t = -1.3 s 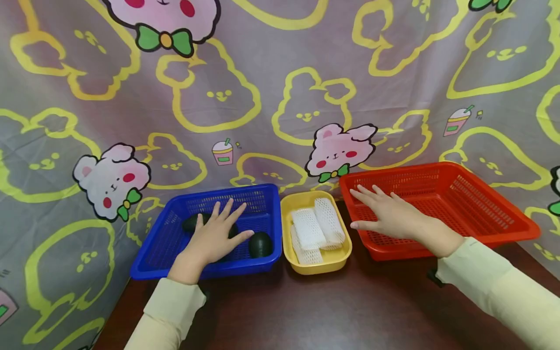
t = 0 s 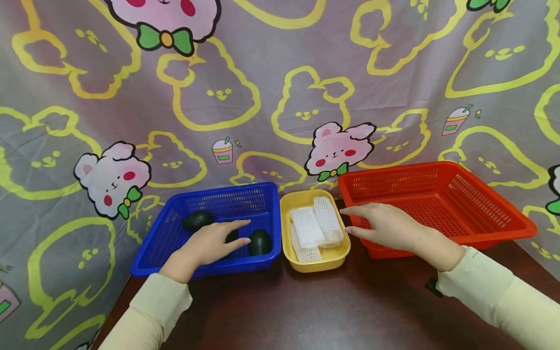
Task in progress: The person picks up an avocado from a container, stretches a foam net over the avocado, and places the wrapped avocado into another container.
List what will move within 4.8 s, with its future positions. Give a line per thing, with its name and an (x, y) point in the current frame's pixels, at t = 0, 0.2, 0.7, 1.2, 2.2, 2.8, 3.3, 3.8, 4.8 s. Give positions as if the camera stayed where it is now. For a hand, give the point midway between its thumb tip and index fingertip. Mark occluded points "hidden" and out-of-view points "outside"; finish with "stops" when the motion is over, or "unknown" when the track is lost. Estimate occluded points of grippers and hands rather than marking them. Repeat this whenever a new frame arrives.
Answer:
dark green avocado: (260, 243) (260, 243) (260, 243) (260, 243) (260, 243) (264, 239) (265, 239) (265, 240) (254, 232)
left hand: (249, 231) (250, 232) (249, 230) (251, 229) (262, 235) (266, 236) (265, 240) (265, 242) (253, 236)
right hand: (345, 223) (342, 227) (332, 242) (330, 254) (333, 257) stops

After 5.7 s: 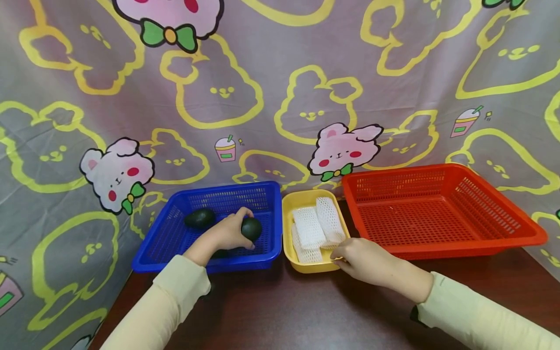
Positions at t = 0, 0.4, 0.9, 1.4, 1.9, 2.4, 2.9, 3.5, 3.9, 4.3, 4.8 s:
dark green avocado: (250, 229) (251, 228) (254, 234) (264, 242) (276, 254) (290, 269) (301, 283) (307, 289) (312, 292) (316, 294) (321, 297)
left hand: (253, 233) (255, 233) (260, 238) (271, 245) (284, 255) (298, 272) (309, 285) (314, 291) (318, 295) (323, 297) (327, 300)
right hand: (334, 264) (336, 265) (335, 264) (335, 263) (336, 262) (336, 258) (334, 250) (334, 236) (333, 230) (332, 228) (331, 225)

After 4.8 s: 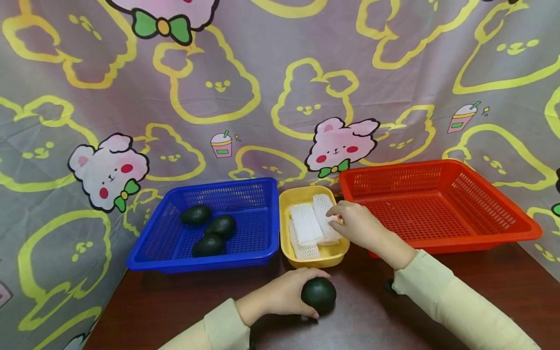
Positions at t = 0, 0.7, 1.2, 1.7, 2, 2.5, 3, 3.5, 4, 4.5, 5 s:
right hand: (329, 222) (323, 228) (326, 229) (329, 226) (330, 222) (333, 219) (334, 218) (336, 214) (339, 211) (343, 213) (347, 218)

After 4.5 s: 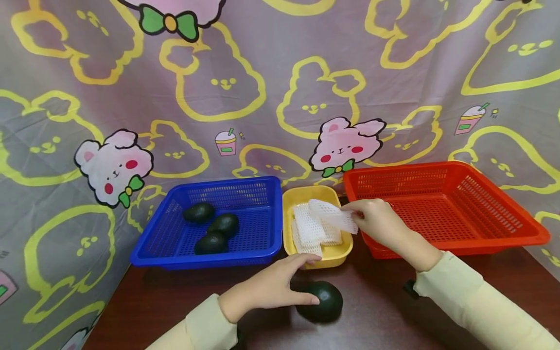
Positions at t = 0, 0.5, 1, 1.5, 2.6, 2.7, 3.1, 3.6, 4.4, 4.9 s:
white foam net sleeve: (333, 217) (334, 223) (328, 236) (322, 257) (314, 271) (313, 270) (310, 262) (311, 267) (301, 303) (315, 313)
left hand: (321, 280) (309, 268) (304, 256) (307, 258) (321, 275) (320, 275) (316, 267) (320, 269) (316, 273) (308, 285)
right hand: (347, 214) (351, 219) (348, 236) (347, 256) (330, 266) (335, 263) (340, 261) (331, 268) (325, 282) (329, 290)

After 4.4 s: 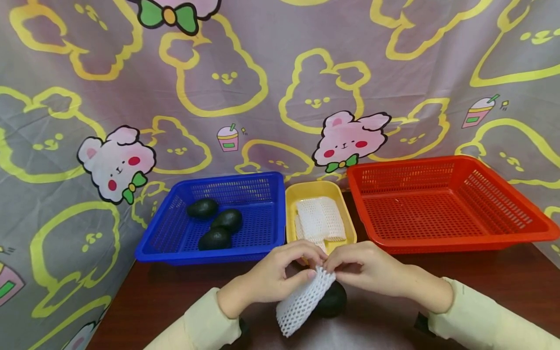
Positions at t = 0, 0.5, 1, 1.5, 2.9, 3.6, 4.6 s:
white foam net sleeve: (304, 300) (318, 310) (319, 310) (320, 305) (307, 303) (299, 274) (301, 260)
left hand: (320, 270) (311, 283) (297, 280) (314, 295) (302, 283) (316, 262) (311, 264)
right hand: (328, 279) (333, 287) (346, 292) (333, 297) (330, 302) (321, 278) (328, 268)

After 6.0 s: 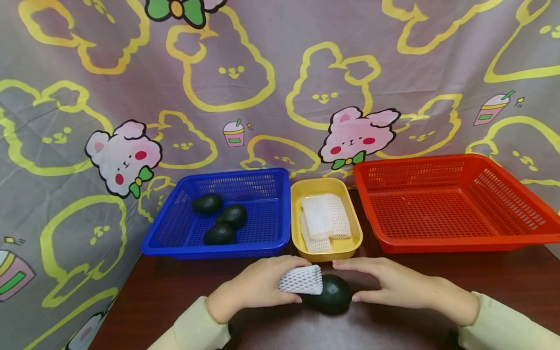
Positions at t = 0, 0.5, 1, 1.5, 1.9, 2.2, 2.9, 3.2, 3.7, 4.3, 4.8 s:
dark green avocado: (330, 295) (330, 295) (329, 293) (331, 293) (335, 291) (337, 287) (337, 283) (335, 285) (333, 288) (331, 292) (332, 293)
white foam net sleeve: (301, 280) (293, 279) (293, 280) (297, 283) (298, 281) (297, 277) (306, 282) (310, 283) (316, 287) (319, 293) (316, 292)
left hand: (306, 284) (296, 283) (296, 286) (303, 289) (304, 286) (302, 283) (314, 286) (319, 288) (324, 293) (327, 299) (318, 292)
right hand: (342, 284) (338, 284) (333, 289) (331, 293) (335, 291) (340, 286) (338, 284) (336, 284) (336, 290) (333, 294) (339, 292)

